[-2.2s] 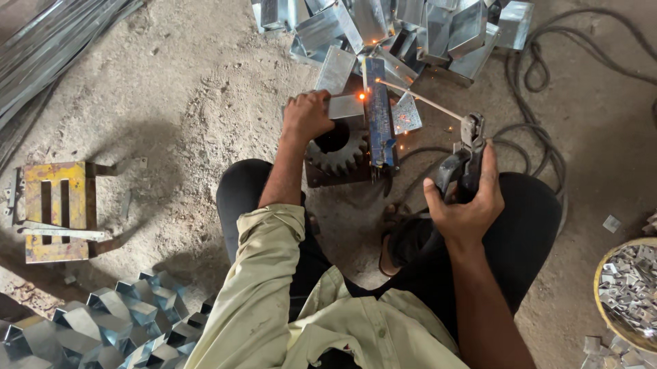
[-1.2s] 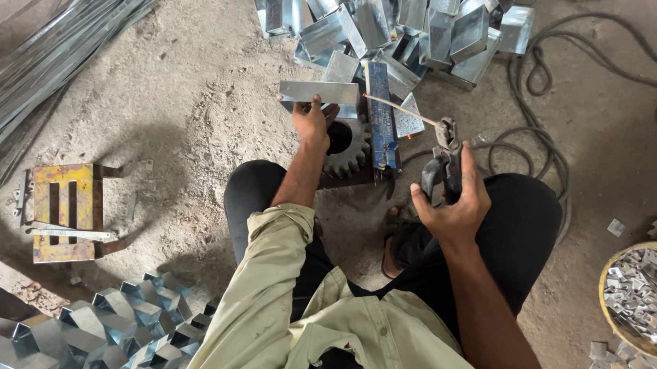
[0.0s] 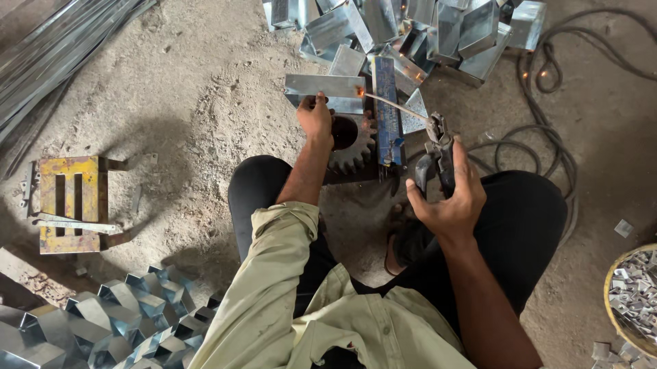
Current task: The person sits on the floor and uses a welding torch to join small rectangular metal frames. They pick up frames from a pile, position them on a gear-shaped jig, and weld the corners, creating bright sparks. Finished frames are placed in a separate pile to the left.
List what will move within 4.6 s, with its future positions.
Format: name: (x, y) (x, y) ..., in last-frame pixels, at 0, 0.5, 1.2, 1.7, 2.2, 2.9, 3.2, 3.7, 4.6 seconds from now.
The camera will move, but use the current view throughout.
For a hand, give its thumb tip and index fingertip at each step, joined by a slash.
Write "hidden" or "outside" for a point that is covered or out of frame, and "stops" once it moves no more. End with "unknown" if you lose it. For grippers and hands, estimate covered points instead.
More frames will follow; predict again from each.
welding electrode holder with rod: (438, 156) (437, 157) (464, 153) (480, 163) (481, 167) (483, 173) (480, 150) (473, 146) (460, 138)
rectangular sheet metal frame: (324, 90) (323, 89) (271, 96) outside hidden hidden hidden hidden hidden
rectangular sheet metal frame: hidden hidden hidden hidden outside outside (169, 115) (349, 88) (348, 89)
left hand: (320, 93)/(323, 96) (321, 92)/(326, 96) (272, 72)/(261, 69) (257, 104)/(241, 70) (60, 338)/(8, 364) outside (184, 149)/(140, 120) (340, 103)/(344, 73) (340, 105)/(332, 61)
right hand: (412, 180)/(459, 137) (412, 181)/(457, 136) (427, 175)/(489, 138) (440, 180)/(498, 144) (453, 156)/(474, 154) (452, 180)/(497, 154) (439, 172)/(502, 133) (438, 167)/(499, 132) (434, 162)/(484, 123)

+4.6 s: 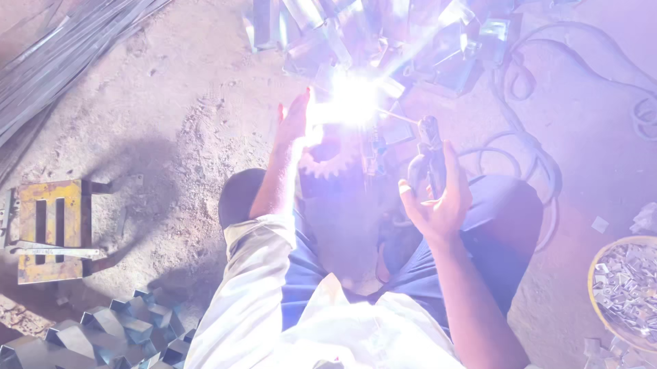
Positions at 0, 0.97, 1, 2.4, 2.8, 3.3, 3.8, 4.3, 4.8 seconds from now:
welding electrode holder with rod: (429, 159) (431, 158) (431, 158) (421, 164) (416, 165) (415, 166) (426, 164) (431, 163) (431, 159)
rectangular sheet metal frame: (323, 113) (323, 112) (323, 112) (306, 109) (309, 108) (309, 106) (309, 106) (321, 127) (316, 121)
left hand: (317, 128)/(307, 86) (301, 116)/(297, 78) (302, 116)/(297, 78) (305, 109)/(301, 107) (307, 108)/(309, 111) (311, 111)/(310, 112) (307, 106)/(309, 109) (324, 122)/(322, 116) (315, 116)/(326, 106)
right hand: (406, 183)/(450, 144) (406, 179)/(450, 140) (407, 180)/(450, 140) (398, 187)/(440, 147) (395, 188)/(434, 147) (394, 189)/(434, 146) (397, 183)/(443, 148) (403, 185)/(450, 150) (404, 184)/(451, 146)

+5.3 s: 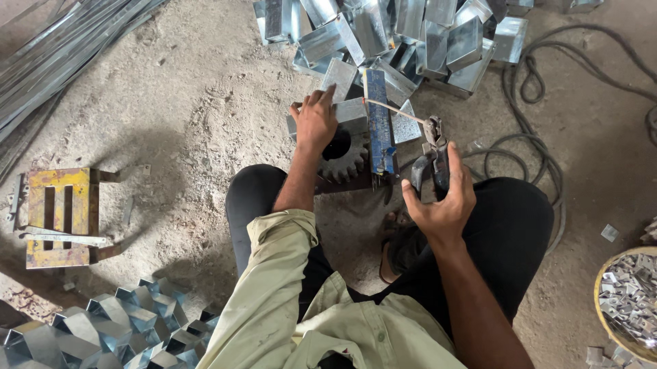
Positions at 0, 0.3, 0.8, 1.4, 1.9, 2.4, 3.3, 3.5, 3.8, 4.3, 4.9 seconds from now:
welding electrode holder with rod: (433, 160) (431, 159) (434, 157) (452, 159) (434, 170) (432, 162) (427, 161) (426, 161) (443, 160) (445, 166) (474, 163)
rectangular sheet metal frame: (327, 117) (328, 114) (327, 112) (332, 117) (321, 104) (321, 104) (321, 104) (321, 104) (323, 103) (277, 97) hidden
left hand: (331, 104)/(331, 84) (319, 101)/(320, 75) (291, 82)/(288, 61) (336, 129)/(327, 105) (321, 105)/(319, 105) (321, 106)/(321, 109) (324, 107)/(321, 107) (324, 107)/(321, 106) (325, 107)/(320, 107) (285, 68)/(270, 66) (217, 168)/(214, 165)
right hand: (407, 180)/(453, 143) (407, 181)/(451, 141) (409, 181)/(455, 142) (417, 179)/(474, 148) (408, 191)/(455, 154) (408, 185)/(452, 146) (405, 184)/(447, 143) (405, 184)/(446, 145) (411, 181)/(463, 147) (415, 183)/(467, 147) (440, 188)/(491, 156)

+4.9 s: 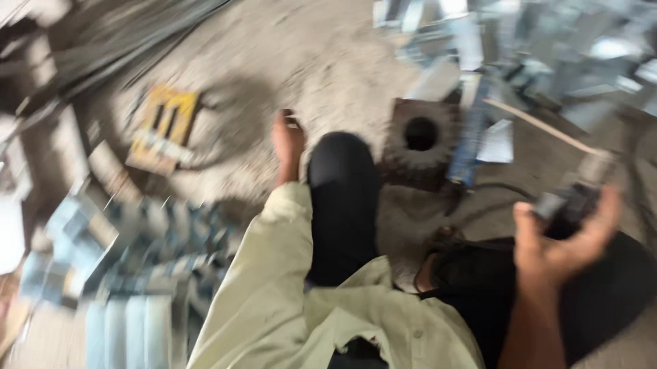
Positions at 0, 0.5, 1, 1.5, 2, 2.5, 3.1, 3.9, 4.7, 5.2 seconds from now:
welding electrode holder with rod: (573, 200) (544, 191) (547, 193) (541, 181) (542, 172) (549, 163) (524, 138) (514, 167) (530, 169) (527, 151)
pair of galvanized metal boxes: hidden (58, 264) (71, 267) (74, 259) (87, 240) (272, 171) (310, 196) (282, 199) (282, 199) hidden
pair of galvanized metal boxes: hidden hidden hidden hidden hidden (127, 247) (127, 247) (127, 247) (123, 226) (283, 184)
left hand: (298, 122)/(296, 119) (196, 205)/(167, 198) (93, 231)/(37, 265) (92, 220)/(42, 241) (119, 206)/(57, 226) (308, 169)/(287, 157) (334, 200)/(323, 190) (169, 186)/(125, 200) (163, 202)/(114, 208) (317, 172)/(285, 178)
right hand: (522, 213)/(597, 199) (530, 195)/(539, 206) (532, 194)/(540, 198) (525, 187)/(550, 185) (522, 177)/(554, 171) (522, 172)/(573, 153) (502, 161)/(538, 126) (505, 146)/(511, 146) (530, 147)/(529, 151) (513, 149)/(527, 143)

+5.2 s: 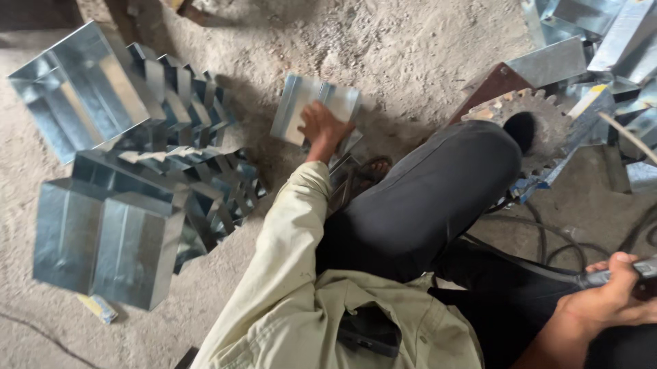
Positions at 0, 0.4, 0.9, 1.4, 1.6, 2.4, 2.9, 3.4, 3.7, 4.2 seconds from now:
welding electrode holder with rod: (628, 273) (636, 261) (594, 279) (603, 275) (616, 279) (576, 249) (547, 227) (541, 218) (534, 207) (536, 217)
pair of galvanized metal boxes: (314, 113) (315, 124) (329, 138) (329, 138) (329, 138) hidden hidden hidden hidden hidden
pair of galvanized metal boxes: (82, 92) (82, 92) (82, 92) (155, 60) (305, 70) (334, 153) (334, 153) (334, 153) hidden hidden
pair of galvanized metal boxes: hidden hidden hidden (111, 105) (111, 105) (111, 105) (104, 104) (317, 104) (326, 136) (323, 132)
left hand: (358, 119)/(315, 102) (356, 132)/(314, 111) (171, 1)/outside (224, 60)/(149, 40) (341, 98)/(310, 65) (257, 28)/(197, 4) (177, 78)/(97, 75) (351, 121)/(299, 87) (364, 134)/(316, 105) (296, 59)/(221, 41)
right hand: (616, 262)/(634, 264) (602, 263)/outside (606, 244)/(594, 249) (628, 260)/(622, 260) (637, 264)/(639, 263) (629, 234)/(646, 223) (525, 248)/(569, 219) (512, 238)/(553, 206) (507, 228)/(550, 192) (515, 234)/(551, 206)

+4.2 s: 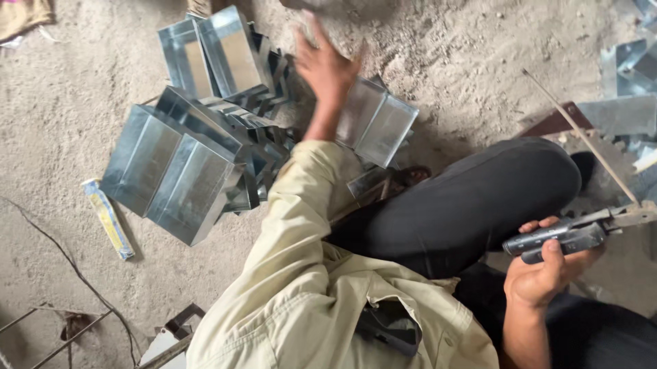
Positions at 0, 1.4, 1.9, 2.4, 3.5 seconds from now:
welding electrode holder with rod: (575, 233) (585, 226) (575, 226) (577, 222) (600, 252)
pair of galvanized metal boxes: (210, 56) (385, 126) (384, 128) (384, 128) hidden
pair of galvanized metal boxes: hidden (234, 75) (229, 78) (306, 76) (377, 123)
left hand: (365, 50)/(305, 21) (391, 129)/(369, 92) (271, 83)/(218, 67) (348, 88)/(295, 75) (285, 76)/(232, 67)
right hand: (550, 244)/(594, 226) (555, 235)/(605, 215) (549, 238)/(597, 216) (547, 234)/(594, 214) (588, 259)/(624, 245)

